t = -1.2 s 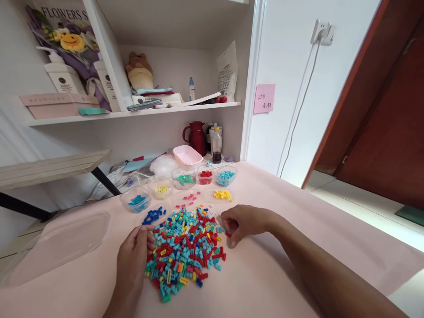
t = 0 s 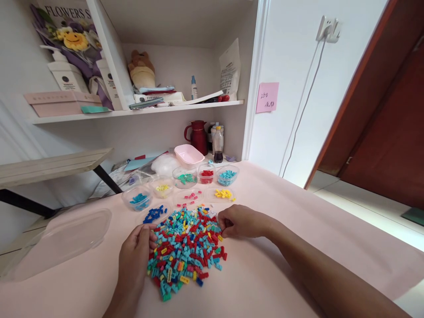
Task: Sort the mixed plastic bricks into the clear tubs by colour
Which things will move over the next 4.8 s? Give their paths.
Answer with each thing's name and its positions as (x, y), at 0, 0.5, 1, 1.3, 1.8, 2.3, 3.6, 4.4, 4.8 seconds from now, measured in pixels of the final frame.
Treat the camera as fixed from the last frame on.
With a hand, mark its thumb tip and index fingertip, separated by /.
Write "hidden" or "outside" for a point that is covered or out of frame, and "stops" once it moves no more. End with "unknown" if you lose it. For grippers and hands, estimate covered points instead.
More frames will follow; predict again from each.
left hand: (151, 226)/(155, 226) (151, 226)/(156, 226) (152, 226)/(157, 226) (153, 226)/(158, 226) (160, 227)/(164, 230) (164, 228)/(168, 229) (163, 231)/(168, 234) stops
right hand: (228, 237)/(229, 233) (228, 236)/(229, 233) (228, 236)/(229, 233) (227, 236)/(229, 234) (226, 231)/(228, 234) (225, 227)/(230, 233) (218, 217)/(219, 219) (214, 234)/(210, 235) (213, 217)/(213, 220)

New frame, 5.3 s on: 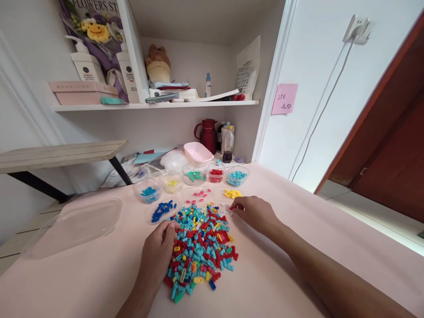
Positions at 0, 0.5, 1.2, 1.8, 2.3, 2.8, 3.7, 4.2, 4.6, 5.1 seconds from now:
small red brick: (224, 213) (225, 213) (222, 212) (224, 207) (224, 203) (224, 194) hidden hidden hidden hidden
right hand: (237, 210)/(235, 212) (229, 217)/(228, 220) (223, 216)/(225, 215) (224, 212)/(227, 210) (225, 205)/(226, 208) (224, 194)/(227, 198) (224, 170)/(222, 172) (230, 205)/(226, 207) (235, 219)/(236, 221) (237, 234)/(228, 230)

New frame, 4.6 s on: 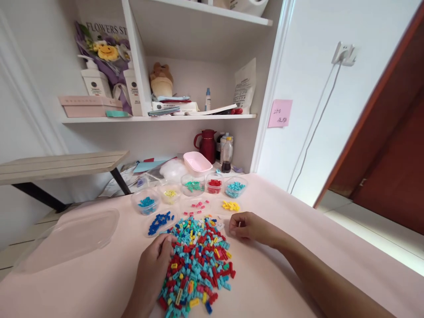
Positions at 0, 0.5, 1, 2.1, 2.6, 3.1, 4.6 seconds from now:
left hand: (173, 238)/(176, 242) (173, 238)/(176, 243) (173, 239)/(177, 242) (174, 239)/(177, 243) (175, 240)/(178, 240) (176, 239)/(179, 240) (181, 245)/(186, 250)
right hand: (234, 233)/(235, 236) (235, 250)/(227, 245) (238, 255)/(229, 248) (227, 231)/(224, 231) (230, 234)/(223, 231) (229, 239)/(221, 233) (227, 238)/(221, 234)

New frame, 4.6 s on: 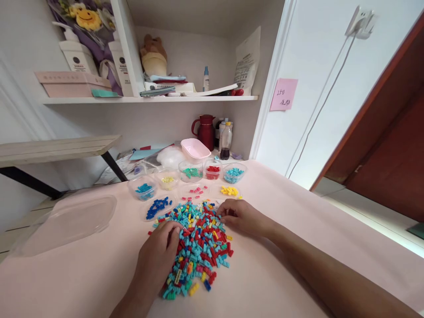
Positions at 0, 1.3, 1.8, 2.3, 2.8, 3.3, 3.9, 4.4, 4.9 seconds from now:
small light blue brick: hidden (217, 217) (218, 209) (218, 207) (239, 178) hidden hidden hidden hidden
left hand: (178, 227)/(182, 232) (179, 229)/(183, 232) (177, 228)/(183, 232) (172, 224)/(176, 227) (158, 219)/(163, 220) (160, 217)/(167, 220) (163, 218)/(166, 220) (167, 220)/(169, 219) (168, 222)/(170, 220)
right hand: (224, 221)/(218, 217) (221, 219)/(216, 220) (221, 212)/(217, 211) (222, 210)/(219, 207) (240, 179)/(237, 177) (249, 158)/(249, 157) (223, 206)/(221, 210) (230, 228)/(223, 226) (232, 231)/(221, 227)

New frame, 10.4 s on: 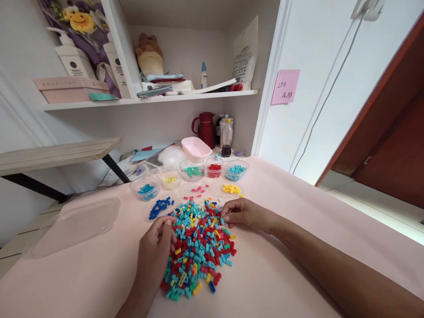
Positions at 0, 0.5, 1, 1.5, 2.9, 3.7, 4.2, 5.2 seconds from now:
small light blue brick: (223, 218) (222, 219) (223, 218) (239, 168) hidden hidden hidden hidden
left hand: (173, 222)/(176, 220) (169, 219)/(171, 216) (167, 219)/(169, 216) (160, 219)/(162, 216) stops
right hand: (225, 221)/(224, 221) (224, 221)/(225, 221) (225, 222)/(225, 222) (238, 167)/(240, 170) (232, 232)/(228, 230) (227, 229)/(226, 231) (227, 230)/(228, 232) (227, 231)/(222, 231)

